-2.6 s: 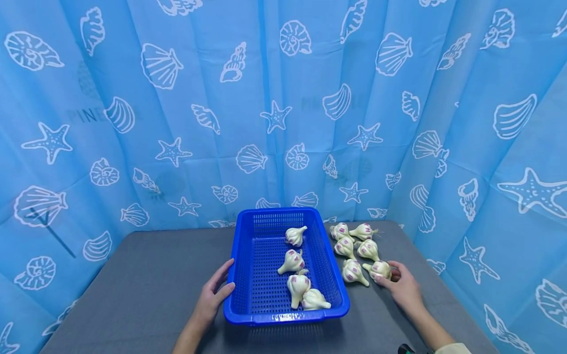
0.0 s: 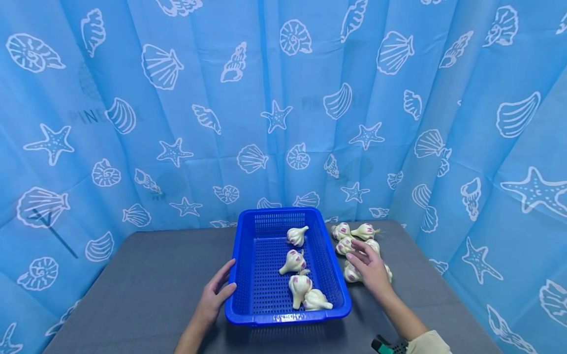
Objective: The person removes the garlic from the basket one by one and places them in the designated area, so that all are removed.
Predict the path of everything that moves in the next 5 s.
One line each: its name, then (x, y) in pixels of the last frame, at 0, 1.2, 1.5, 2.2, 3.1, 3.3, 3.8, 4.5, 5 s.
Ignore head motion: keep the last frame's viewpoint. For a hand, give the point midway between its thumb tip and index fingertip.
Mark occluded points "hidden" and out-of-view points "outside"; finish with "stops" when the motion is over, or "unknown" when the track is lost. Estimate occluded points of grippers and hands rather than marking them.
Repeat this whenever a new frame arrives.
left hand: (240, 270) (241, 269) (241, 270) (245, 251) (289, 238) (292, 230) (293, 220) (305, 238) (305, 251)
right hand: (354, 247) (335, 263) stops

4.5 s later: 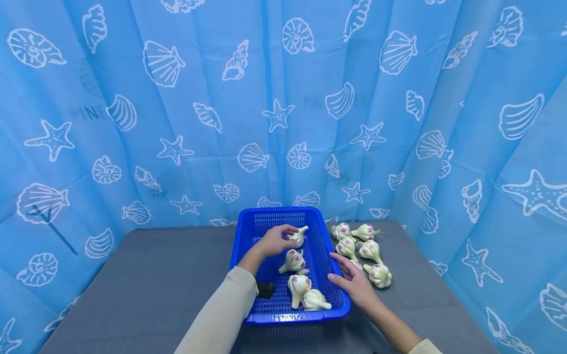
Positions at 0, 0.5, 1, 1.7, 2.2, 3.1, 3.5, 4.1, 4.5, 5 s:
white garlic bulb: (294, 261) (294, 261) (294, 260) (294, 248) (288, 229) (266, 208) (250, 209) (228, 214) (219, 224) (214, 236)
left hand: (304, 238) (305, 251) (305, 254) (303, 242) (297, 223) (271, 202) (256, 203) (234, 210) (224, 221) (219, 233)

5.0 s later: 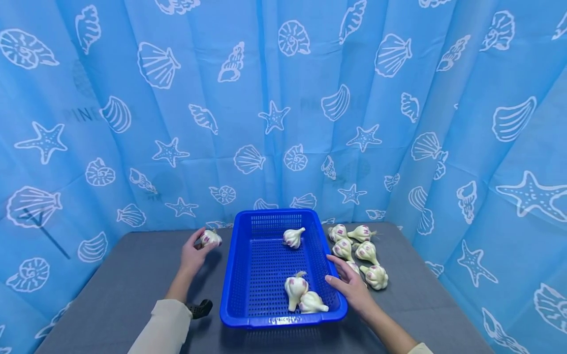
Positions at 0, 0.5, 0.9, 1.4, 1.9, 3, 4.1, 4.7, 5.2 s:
left hand: (215, 235) (211, 243) (212, 244) (212, 245) (210, 244) (221, 211) (260, 201) (278, 208) (291, 217)

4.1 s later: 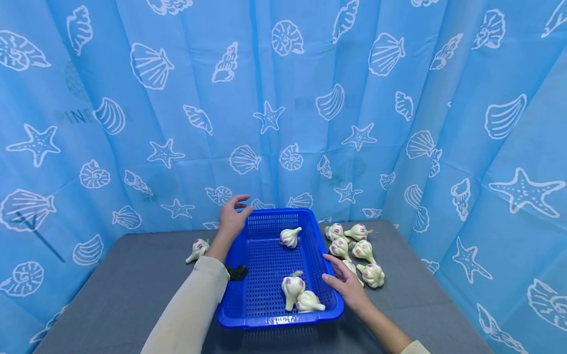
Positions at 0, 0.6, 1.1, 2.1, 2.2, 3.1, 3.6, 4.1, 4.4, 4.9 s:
white garlic bulb: (289, 237) (289, 237) (289, 237) (289, 237) (289, 237) (293, 241) (296, 243) (298, 246) (298, 250) (298, 254)
left hand: (256, 201) (274, 208) (287, 217) (293, 232) (294, 234) (300, 243) (303, 245) (307, 251) (309, 253) (308, 259)

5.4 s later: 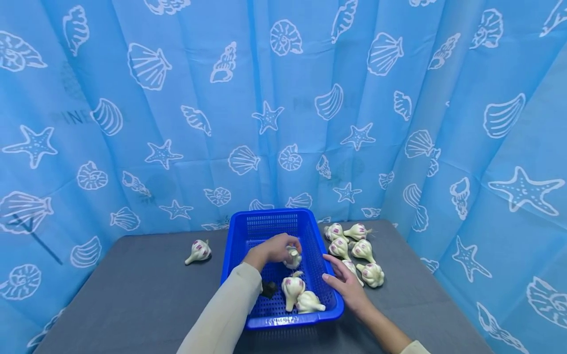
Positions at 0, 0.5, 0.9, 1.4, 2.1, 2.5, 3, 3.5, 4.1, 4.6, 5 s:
white garlic bulb: (292, 258) (284, 242) (270, 229) (250, 227) (212, 232) (192, 241) (180, 256) (175, 266) (172, 267) stops
left hand: (300, 258) (293, 238) (279, 226) (257, 222) (218, 227) (197, 236) (185, 250) (181, 263) (174, 266) (173, 261) (185, 247)

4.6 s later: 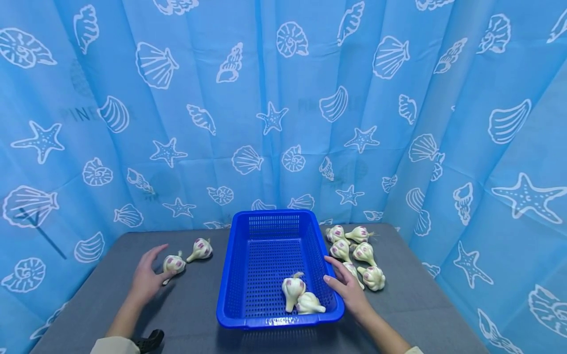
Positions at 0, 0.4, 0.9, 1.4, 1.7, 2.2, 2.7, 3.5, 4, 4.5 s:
left hand: (175, 259) (187, 245) (221, 239) (260, 232) (277, 231) (300, 243) (309, 260) (309, 280) (307, 288) (306, 285)

